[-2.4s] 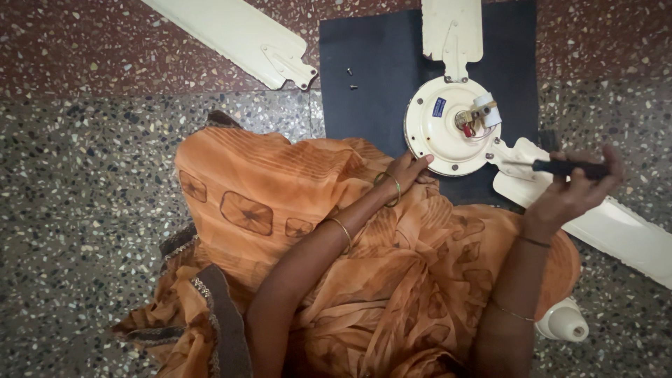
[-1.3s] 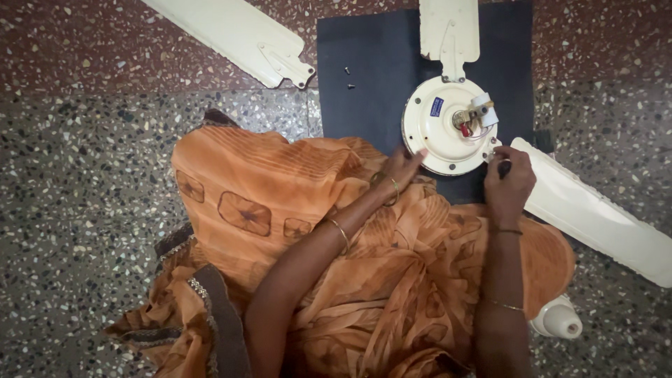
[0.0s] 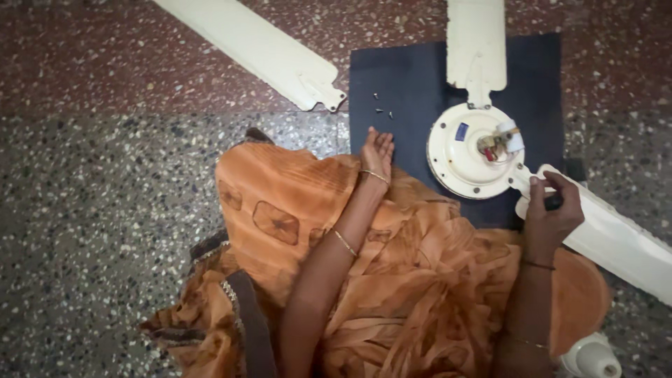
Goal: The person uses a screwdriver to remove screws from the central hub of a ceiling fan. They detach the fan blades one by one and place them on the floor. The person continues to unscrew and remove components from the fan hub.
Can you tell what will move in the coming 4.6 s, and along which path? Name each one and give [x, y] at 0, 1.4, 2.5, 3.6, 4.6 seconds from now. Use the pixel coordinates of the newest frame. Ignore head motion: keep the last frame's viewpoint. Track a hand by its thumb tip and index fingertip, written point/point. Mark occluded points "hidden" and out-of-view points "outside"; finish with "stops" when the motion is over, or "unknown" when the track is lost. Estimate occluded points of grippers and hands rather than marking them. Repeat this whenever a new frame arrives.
black-handled screwdriver: [550, 200] [571, 163] [570, 164] [561, 157] [567, 164]
left hand: [370, 129]/[378, 130] [431, 167]/[429, 166] [431, 166]/[427, 163] [430, 165]/[426, 167] [547, 169]/[578, 151]
right hand: [535, 181]/[546, 177] [595, 155]/[602, 134] [554, 150]/[590, 152] [557, 163]/[591, 145] [553, 164]/[596, 138]

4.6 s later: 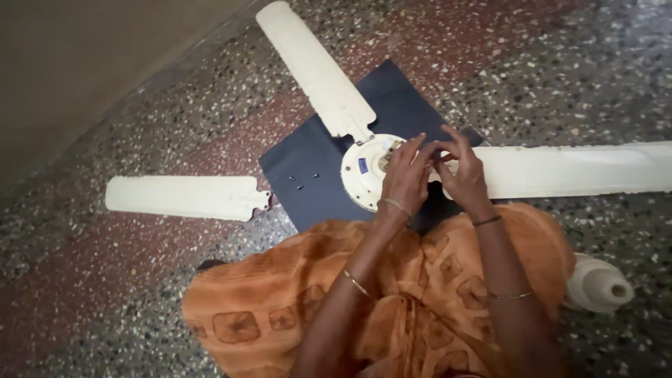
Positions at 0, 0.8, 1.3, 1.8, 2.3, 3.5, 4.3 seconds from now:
left hand: [429, 166]/[434, 143] [435, 157]/[440, 138] [436, 154]/[427, 142] [438, 159]/[421, 150] [446, 164]/[433, 143] [443, 165]/[453, 141] [354, 254]/[353, 235]
right hand: [434, 159]/[445, 126] [430, 162]/[431, 146] [425, 163]/[428, 154] [424, 166]/[425, 153] [426, 167]/[427, 155] [431, 169]/[430, 156] [416, 163]/[428, 150]

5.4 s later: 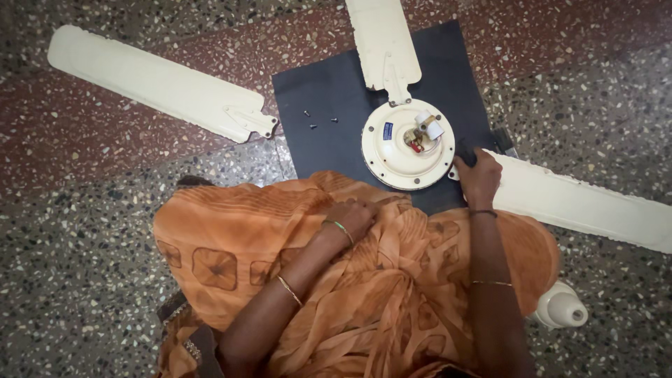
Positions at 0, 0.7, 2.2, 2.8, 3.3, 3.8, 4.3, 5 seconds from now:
black-handled screwdriver: [465, 155] [467, 163] [460, 175] [502, 152] [497, 147] [500, 137] [472, 130] [458, 171]
white fan blade: [578, 204] [580, 204] [576, 206] [624, 203] [647, 207] [634, 214] stops
small metal screw: hidden hidden [333, 127] [326, 141] [331, 127] stops
left hand: [370, 221]/[371, 214] [373, 219]/[374, 212] [294, 131]/[314, 129] [337, 144]/[342, 144] [376, 167]/[369, 156] [380, 167]/[370, 156] [387, 171]/[376, 158] [366, 157]/[360, 148]
right hand: [450, 154]/[473, 144] [450, 161]/[465, 163] [446, 178]/[460, 164] [490, 160]/[518, 148] [492, 153]/[506, 135] [494, 139]/[513, 122] [452, 124]/[456, 125] [431, 162]/[456, 158]

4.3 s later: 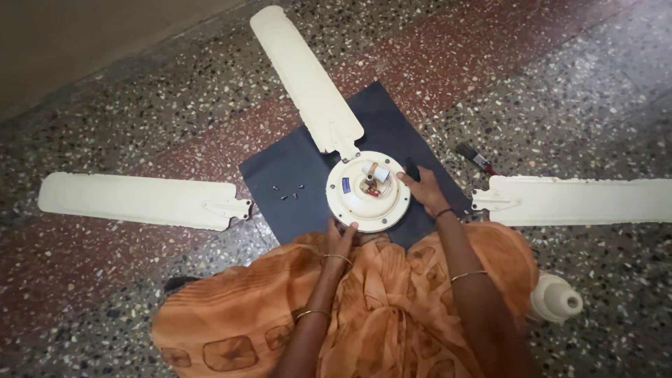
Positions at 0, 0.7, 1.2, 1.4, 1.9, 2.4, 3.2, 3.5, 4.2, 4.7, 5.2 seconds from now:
black-handled screwdriver: [413, 171] [416, 208] [390, 225] [389, 226] [427, 187] [426, 181] [420, 183] [421, 181] [422, 181] [423, 184] [428, 184]
left hand: [356, 225]/[343, 215] [335, 216]/[328, 210] [333, 214]/[327, 208] [338, 215]/[332, 210] [354, 227]/[351, 224] [351, 227]/[347, 223] [356, 230]/[349, 224] stops
right hand: [395, 171]/[400, 170] [389, 207]/[412, 197] [373, 229]/[374, 234] [380, 233]/[382, 232] [425, 186]/[440, 168] [425, 183]/[445, 161] [420, 184]/[435, 162] [414, 180]/[430, 160] [413, 177]/[432, 166] [420, 186]/[433, 167] [425, 182]/[441, 163]

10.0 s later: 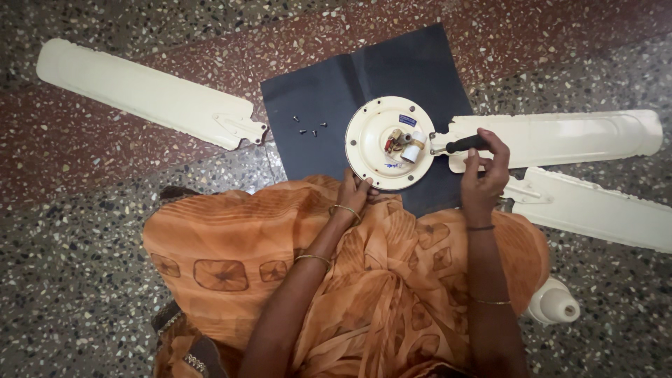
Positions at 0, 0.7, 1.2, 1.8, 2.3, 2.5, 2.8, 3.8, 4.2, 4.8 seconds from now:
right hand: [472, 149]/[484, 132] [460, 151]/[476, 138] [475, 149]/[486, 132] [471, 146]/[487, 132] [462, 153]/[467, 133] [468, 153]/[469, 133] [474, 153]/[467, 137] [466, 152]/[474, 133] [473, 154]/[473, 136] [466, 152]/[483, 138]

